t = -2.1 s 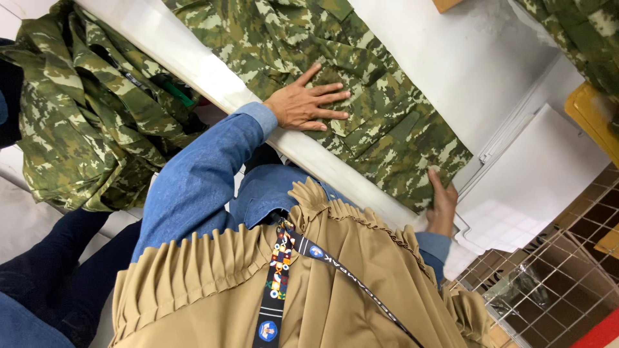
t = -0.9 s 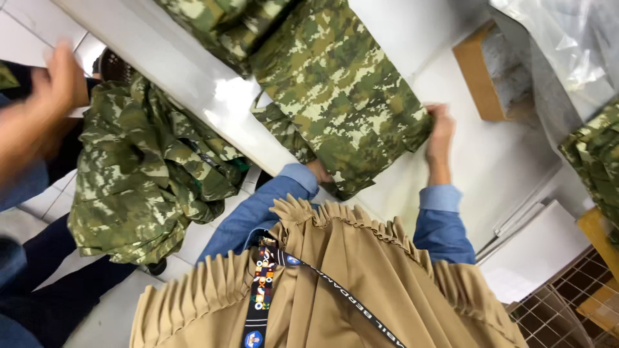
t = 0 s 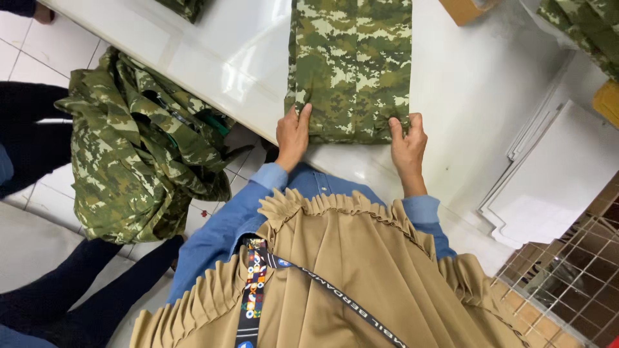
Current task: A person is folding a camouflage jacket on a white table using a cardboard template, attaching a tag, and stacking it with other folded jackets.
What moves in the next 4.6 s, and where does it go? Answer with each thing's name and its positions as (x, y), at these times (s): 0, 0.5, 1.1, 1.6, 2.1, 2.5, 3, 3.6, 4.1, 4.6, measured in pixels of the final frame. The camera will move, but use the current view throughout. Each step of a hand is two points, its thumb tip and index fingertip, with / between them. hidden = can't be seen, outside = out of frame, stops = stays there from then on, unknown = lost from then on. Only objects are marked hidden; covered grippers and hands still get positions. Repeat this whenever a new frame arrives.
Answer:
camouflage jacket: (350, 70) (353, 81) (361, 69) (365, 77) (363, 65) (364, 85) (360, 95) (359, 96) (365, 94) (361, 99)
white cardboard template: hidden hidden hidden hidden hidden hidden hidden (390, 37) (397, 40) (392, 55)
left hand: (307, 113)/(306, 127) (304, 131)/(294, 130) (334, 136)/(337, 104) (331, 139)/(336, 110) (337, 77)/(318, 77) (351, 67)/(340, 57) (353, 80)/(360, 54) (355, 80)/(362, 55) (376, 45)/(358, 51) (382, 53)/(345, 64)
right hand: (395, 127)/(403, 136) (346, 148)/(375, 114) (339, 79)/(351, 40) (346, 141)/(356, 106) (343, 59)/(352, 25) (350, 63)/(358, 32) (350, 58)/(356, 28) (359, 48)/(359, 55) (372, 61)/(385, 89) (378, 49)/(386, 86)

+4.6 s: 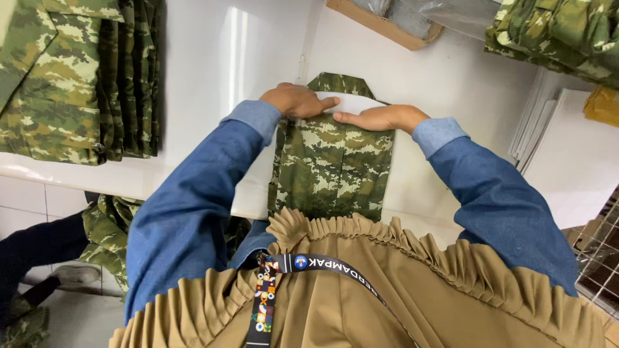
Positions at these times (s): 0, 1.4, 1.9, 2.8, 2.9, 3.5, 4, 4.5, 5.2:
camouflage jacket: (334, 155) (334, 152) (330, 156) (321, 146) (321, 146) (313, 153) (315, 152) (315, 155) (310, 160)
white cardboard template: (350, 102) (365, 96) (308, 98) (318, 92) (320, 92) (309, 95) (313, 96) (307, 98) (352, 97)
left hand: (338, 109)/(309, 119) (286, 98)/(281, 106) (291, 100)/(295, 102) (273, 109)/(271, 112) (275, 107)/(265, 118) (273, 104)/(271, 107) (272, 106)/(271, 110) (279, 105)/(278, 109) (274, 105)/(273, 109)
right hand: (331, 114)/(356, 126) (297, 106)/(301, 96) (297, 116)/(307, 98) outside outside/(390, 2) outside outside/(373, 2) (329, 63)/(327, 68) (263, 94)/(262, 90)

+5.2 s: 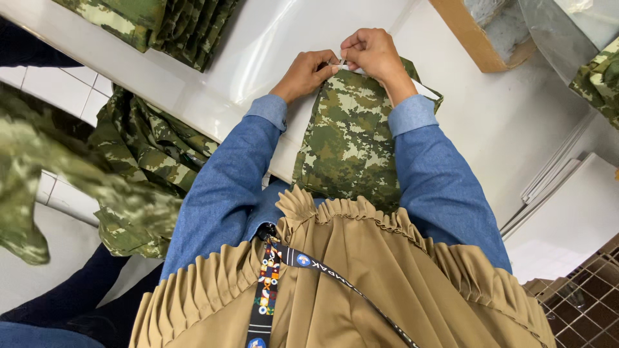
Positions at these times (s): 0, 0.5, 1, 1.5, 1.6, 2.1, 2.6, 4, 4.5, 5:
camouflage jacket: (356, 137) (358, 133) (368, 136) (377, 137) (380, 138) (370, 140) (370, 142) (356, 129) stops
white cardboard template: (424, 91) (417, 84) (409, 83) (367, 68) (368, 68) (364, 69) (367, 70) (334, 60) (339, 56) (337, 55)
left hand: (345, 70)/(342, 74) (343, 68)/(337, 71) (343, 69)/(340, 70) (435, 93)/(433, 94) (436, 96)/(434, 94) (425, 112)/(432, 91) (425, 113)/(434, 96) (404, 84)/(397, 88) (409, 78)/(402, 78) (409, 81)/(400, 80)
right hand: (338, 55)/(339, 51) (341, 58)/(339, 61) (350, 93)/(351, 64) (428, 103)/(433, 107) (431, 102)/(432, 107) (434, 96)/(436, 112) (437, 99)/(440, 113) outside (458, 52)/(456, 59) (394, 111)/(399, 106)

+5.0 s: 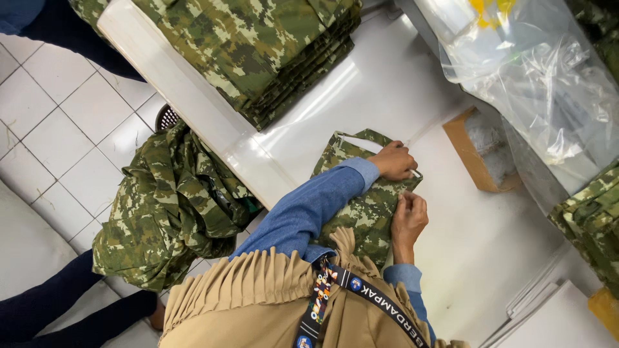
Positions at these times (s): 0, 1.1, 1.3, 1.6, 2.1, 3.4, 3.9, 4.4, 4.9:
camouflage jacket: (368, 203) (371, 202) (371, 204) (368, 203) (365, 203) (373, 199) (384, 192) (386, 185) (383, 185)
white cardboard template: (364, 145) (368, 144) (367, 144) (366, 146) (389, 155) hidden hidden hidden hidden
left hand: (418, 179)/(411, 176) (420, 178)/(417, 176) (420, 178)/(420, 176) (418, 178)/(415, 178) (381, 184)/(379, 156) (380, 168)/(384, 153) (404, 157)/(413, 142) (407, 169)/(411, 151) (389, 181)/(391, 175)
right hand: (403, 200)/(408, 197) (423, 169)/(426, 164) (421, 169)/(424, 164) (416, 176)/(417, 175) (420, 181)/(430, 171) (401, 190)/(434, 174) (405, 192)/(437, 188) (391, 189)/(409, 178) (403, 195)/(423, 191)

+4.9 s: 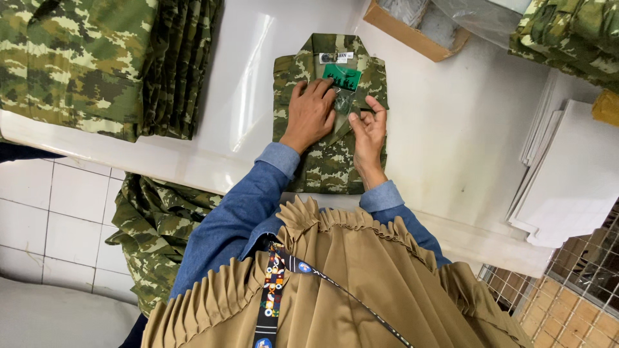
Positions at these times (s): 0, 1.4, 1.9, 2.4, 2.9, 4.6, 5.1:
camouflage jacket: (331, 118) (328, 137) (341, 167) (358, 163) (334, 173) outside outside
green tag with clear packet: (342, 83) (325, 89) (323, 121) (352, 121) (332, 129) hidden hidden
left hand: (334, 112)/(332, 105) (287, 162)/(274, 153) (308, 201)/(288, 185) (332, 196)/(319, 180) (301, 199)/(294, 181) outside unknown
right hand: (353, 117)/(372, 101) (373, 171)/(383, 154) (386, 189)/(383, 169) (400, 181)/(405, 174) (366, 202)/(372, 195) unknown

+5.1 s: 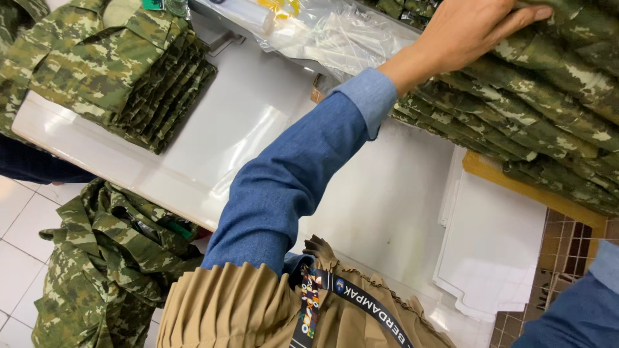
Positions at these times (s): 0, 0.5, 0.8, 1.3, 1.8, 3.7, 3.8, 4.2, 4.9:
camouflage jacket: (547, 43) (499, 38) (499, 38) hidden hidden hidden hidden hidden hidden
camouflage jacket: (102, 280) (102, 280) (102, 280) (83, 297) (93, 294) (275, 319) (308, 291) (301, 185) (264, 187)

